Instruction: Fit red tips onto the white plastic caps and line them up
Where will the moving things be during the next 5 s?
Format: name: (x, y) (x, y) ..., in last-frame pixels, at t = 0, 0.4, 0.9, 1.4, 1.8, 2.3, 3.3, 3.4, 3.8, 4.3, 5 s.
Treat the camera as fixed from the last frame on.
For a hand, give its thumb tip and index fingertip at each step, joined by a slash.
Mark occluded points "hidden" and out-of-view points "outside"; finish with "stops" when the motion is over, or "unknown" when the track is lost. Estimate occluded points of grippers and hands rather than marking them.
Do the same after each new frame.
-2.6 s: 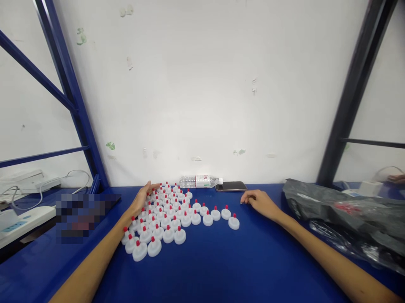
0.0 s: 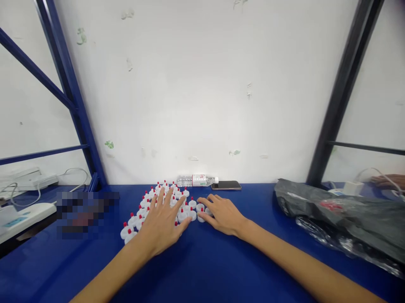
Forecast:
white plastic cap: hidden (205, 212) (202, 226) stops
white cap with red tip: (201, 216) (197, 206) (207, 209) stops
white plastic cap: hidden (211, 207) (214, 205) (220, 209) (220, 209) hidden hidden hidden hidden hidden (221, 208)
white plastic cap: (208, 210) (204, 205) (209, 202) (215, 200) (215, 200) hidden hidden hidden hidden hidden (215, 200)
left hand: (191, 221)/(188, 199) (193, 212)/(191, 208) (205, 198)/(196, 207) (200, 194)/(195, 205) (202, 196)/(194, 205) (203, 195)/(195, 207) (201, 192)/(203, 195) (201, 193)/(202, 196) (202, 192)/(201, 192) (199, 201)/(199, 204) (202, 200)/(203, 201)
right hand: (199, 214)/(197, 202) (200, 196)/(205, 203) (209, 184)/(213, 199) (218, 179)/(216, 188) (217, 195)/(217, 197) (207, 204)/(201, 196) (207, 204)/(200, 203) (207, 204)/(200, 203) (207, 204)/(200, 202) (211, 199)/(205, 202) (218, 190)/(212, 197)

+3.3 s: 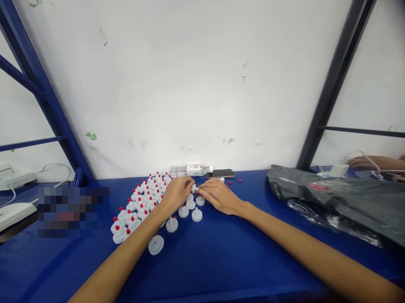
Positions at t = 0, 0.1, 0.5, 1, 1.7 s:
left hand: (194, 182)/(197, 185) (195, 183)/(197, 186) (196, 182)/(195, 182) (193, 191)/(194, 194) (196, 190)/(197, 191)
right hand: (201, 193)/(195, 193) (201, 193)/(194, 193) (201, 194)/(194, 192) (205, 188)/(200, 191) (212, 179)/(206, 186)

